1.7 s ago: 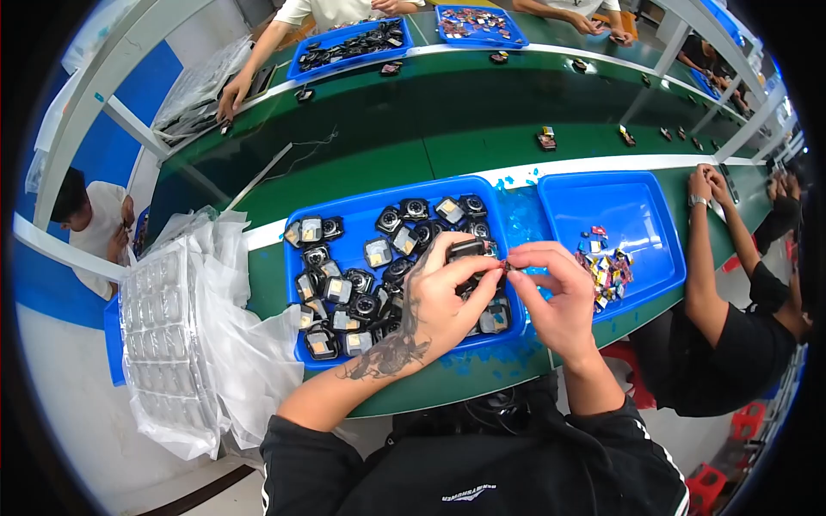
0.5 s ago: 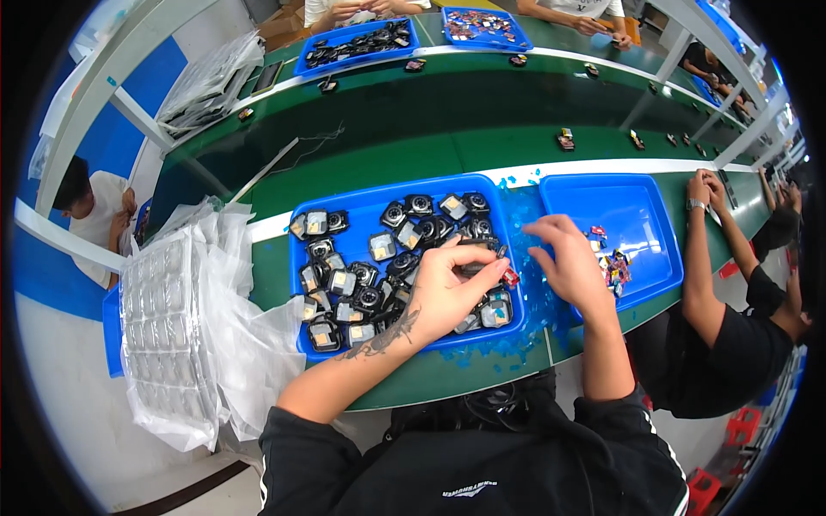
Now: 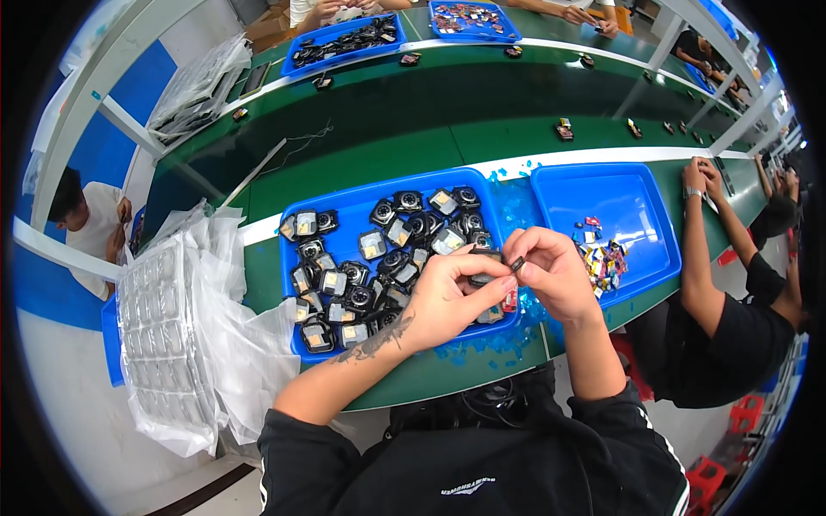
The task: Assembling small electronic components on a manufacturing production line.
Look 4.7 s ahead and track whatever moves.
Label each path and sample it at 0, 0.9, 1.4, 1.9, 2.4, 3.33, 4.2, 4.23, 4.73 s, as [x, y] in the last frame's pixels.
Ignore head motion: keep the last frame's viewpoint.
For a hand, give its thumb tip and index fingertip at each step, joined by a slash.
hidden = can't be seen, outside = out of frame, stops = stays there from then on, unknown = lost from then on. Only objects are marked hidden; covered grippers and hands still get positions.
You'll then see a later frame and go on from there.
black mini camera housing: [484, 259] [480, 227] [484, 226] [491, 244] [482, 225] [487, 245] [484, 249] [483, 248] [479, 138]
red circuit board with battery: [510, 297] [488, 261] [486, 267] [490, 273] [494, 257] [503, 264] [490, 269] [489, 268] [472, 136]
left hand: [507, 288]/[513, 284] [473, 250]/[479, 209] [477, 252]/[482, 212] [479, 261]/[491, 221] [467, 242]/[468, 196] [485, 280]/[503, 253] [483, 268]/[488, 221] [483, 267]/[484, 216] [502, 390]/[538, 379]
right hand: [518, 272]/[513, 262] [490, 252]/[492, 239] [491, 249]/[493, 237] [498, 254]/[527, 250] [505, 270]/[505, 251] [506, 273]/[514, 251] [491, 268]/[506, 219] [491, 265]/[505, 217] [479, 142]/[490, 124]

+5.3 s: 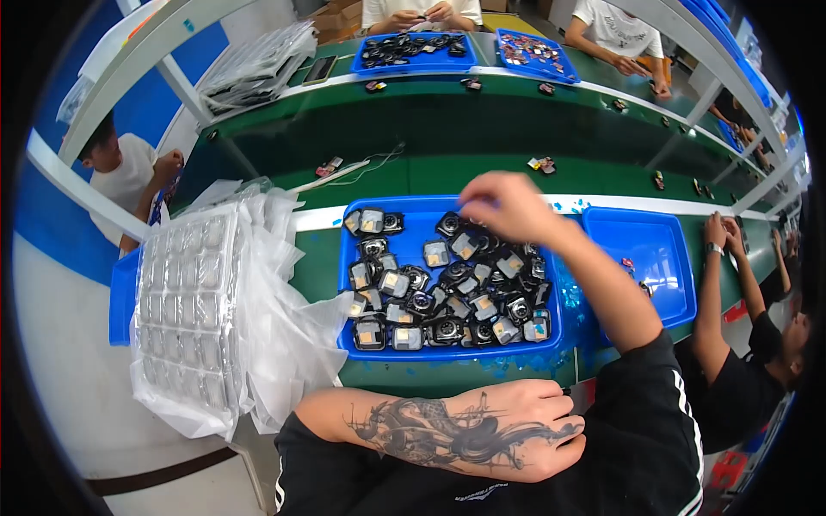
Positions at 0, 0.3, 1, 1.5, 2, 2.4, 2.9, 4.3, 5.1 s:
black mini camera housing: [436, 254] [439, 235] [566, 243] [563, 265] [548, 258] [532, 258] [543, 263] [559, 258] [552, 264]
red circuit board with battery: hidden hidden [654, 264] [628, 266] [580, 295] [552, 275] [560, 285] [550, 290] [563, 283]
left hand: [546, 447]/[568, 431] [534, 418]/[570, 396] [506, 249]/[514, 233] [530, 263]/[541, 258] [552, 303]/[559, 276] [546, 291]/[542, 282] [546, 289]/[554, 278] [541, 287]/[548, 243] [541, 287]/[558, 267]
right hand: [469, 209]/[466, 206] [437, 264]/[433, 241] [535, 254]/[538, 246] [633, 279]/[636, 269] [599, 280]/[605, 274] [557, 293]/[567, 288] [562, 283]/[558, 269] [548, 271]/[567, 268] [570, 284]/[569, 276]

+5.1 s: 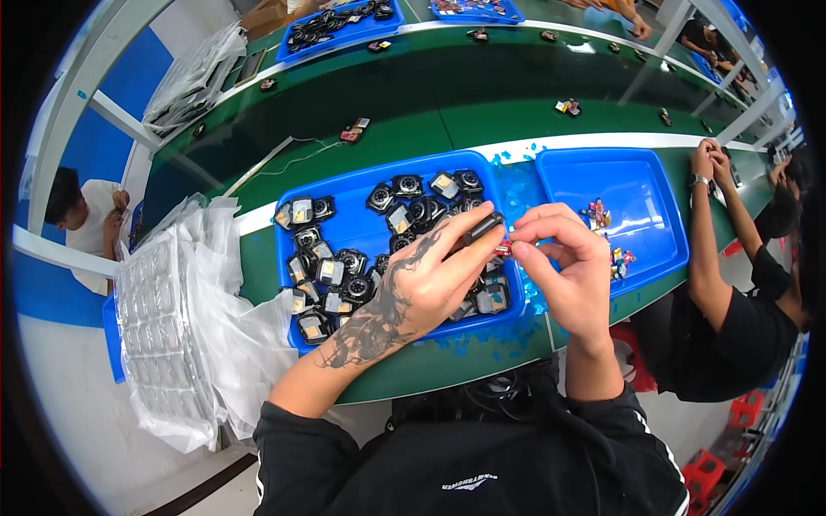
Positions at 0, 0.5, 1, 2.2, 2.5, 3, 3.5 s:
black mini camera housing: [481, 228] [500, 239] [498, 237] [491, 111] [505, 110] [546, 110] [546, 110]
red circuit board with battery: [505, 248] [520, 249] [501, 259] [483, 107] [497, 106] [535, 104] [535, 104]
black mini camera housing: [444, 186] [444, 186] [444, 186] [444, 186] [444, 186] [447, 191] [453, 200]
left hand: [484, 254]/[498, 229] [494, 260]/[505, 251] [491, 258]/[500, 207] [117, 274]/[123, 215] [98, 288]/[101, 234] [138, 232]/[141, 185] [434, 206]/[441, 186]
right hand: [519, 246]/[515, 237] [517, 257]/[523, 235] [510, 246]/[524, 213] [496, 118]/[504, 98] [465, 146]/[465, 137] [449, 199]/[448, 180] [450, 211]/[461, 200]

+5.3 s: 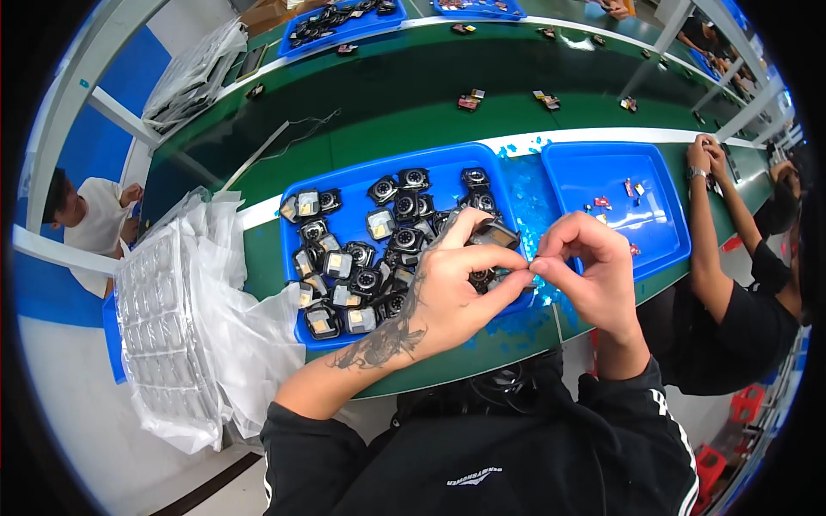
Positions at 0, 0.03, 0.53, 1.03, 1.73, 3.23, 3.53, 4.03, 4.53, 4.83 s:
black mini camera housing: [494, 236] [495, 235] [474, 209] [488, 218] [469, 208] [480, 217] [478, 233] [459, 202] [500, 223] [499, 237]
red circuit board with battery: [532, 272] [531, 272] [515, 255] [508, 264] [506, 240] [474, 260] [462, 274] [477, 236] [509, 254] [511, 255]
left hand: [523, 282]/[523, 265] [522, 280]/[522, 263] [505, 244]/[502, 234] [504, 243]/[514, 221] [455, 200]/[463, 166] [489, 241]/[488, 200] [483, 250]/[487, 204] [459, 217]/[453, 176] [497, 249]/[518, 223] [503, 261]/[509, 243]
right hand: [533, 265]/[546, 259] [532, 262]/[544, 257] [548, 225]/[556, 215] [539, 244]/[544, 230] [514, 221]/[515, 206] [503, 228]/[508, 222] [505, 237]/[533, 212] [526, 246]/[540, 194] [532, 247]/[529, 237] [534, 236]/[534, 238]

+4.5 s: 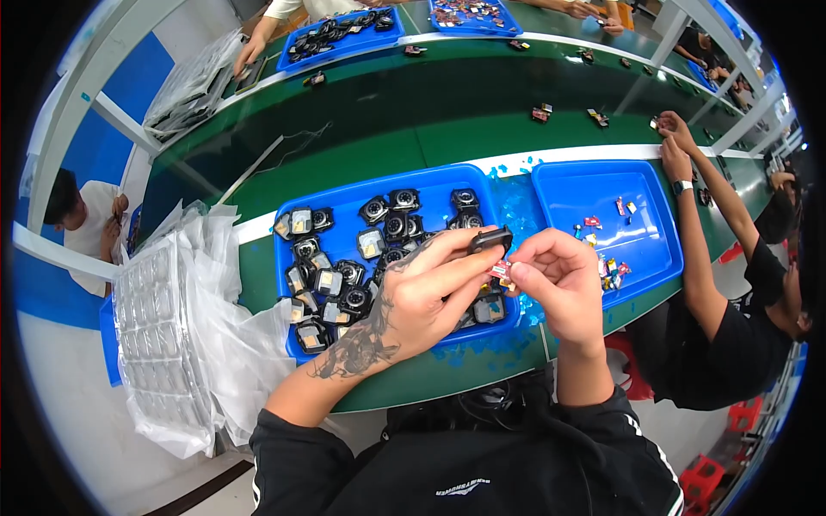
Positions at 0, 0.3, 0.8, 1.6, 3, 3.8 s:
black mini camera housing: [490, 241] [492, 254] [490, 256] [488, 249] [531, 127] [531, 127]
red circuit board with battery: [501, 271] [506, 271] [505, 270] [493, 275] [524, 124] [524, 124]
black mini camera housing: [372, 244] [372, 244] [372, 244] [372, 244] [359, 226] [471, 232]
left hand: [480, 272]/[501, 247] [486, 284]/[493, 266] [488, 279]/[495, 266] [481, 270]/[478, 221] [93, 388]/[63, 329] [418, 220]/[443, 220]
right hand: [515, 270]/[513, 260] [517, 259]/[518, 261] [510, 275]/[519, 266] [487, 266]/[510, 228] [365, 249]/[364, 235] [628, 227]/[638, 216]

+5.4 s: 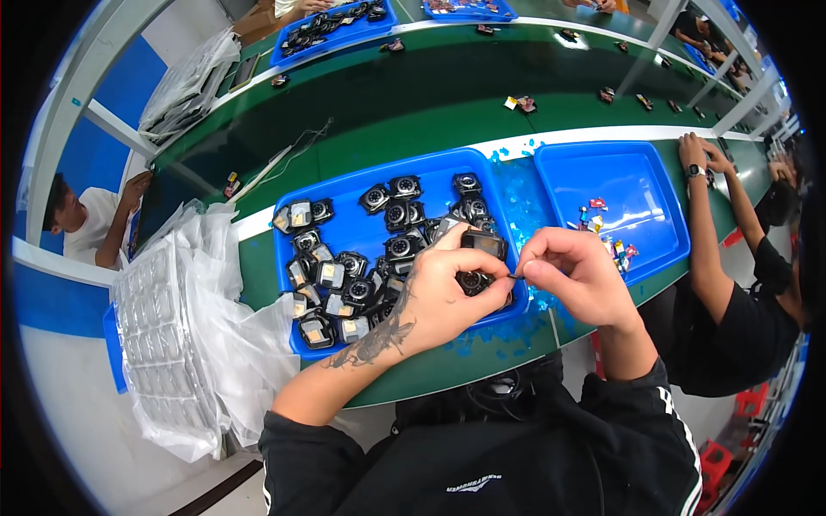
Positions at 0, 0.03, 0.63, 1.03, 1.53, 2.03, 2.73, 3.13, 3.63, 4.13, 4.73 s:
black mini camera housing: [484, 245] [483, 247] [483, 250] [464, 232] [474, 215] [470, 221] [495, 225] [497, 231] [507, 234] [500, 248] [497, 248]
red circuit board with battery: [514, 276] [513, 278] [511, 277] [500, 278] [504, 250] [519, 260] [499, 269] [498, 277] [495, 278] [523, 264] [521, 271]
left hand: [504, 289]/[504, 276] [504, 289]/[503, 276] [503, 285]/[503, 272] [492, 262]/[491, 253] [477, 243]/[479, 201] [468, 235]/[465, 204] [487, 255]/[488, 208] [486, 260]/[491, 213] [487, 253]/[492, 210] [482, 269]/[511, 252] [493, 280]/[499, 257]
right hand: [528, 264]/[523, 269] [527, 265]/[522, 270] [531, 221]/[533, 220] [533, 204]/[532, 203] [515, 241]/[507, 227] [518, 250]/[512, 240] [505, 245]/[504, 234] [505, 247]/[509, 240] [504, 258]/[537, 231] [534, 260]/[531, 243] [534, 268]/[531, 256]

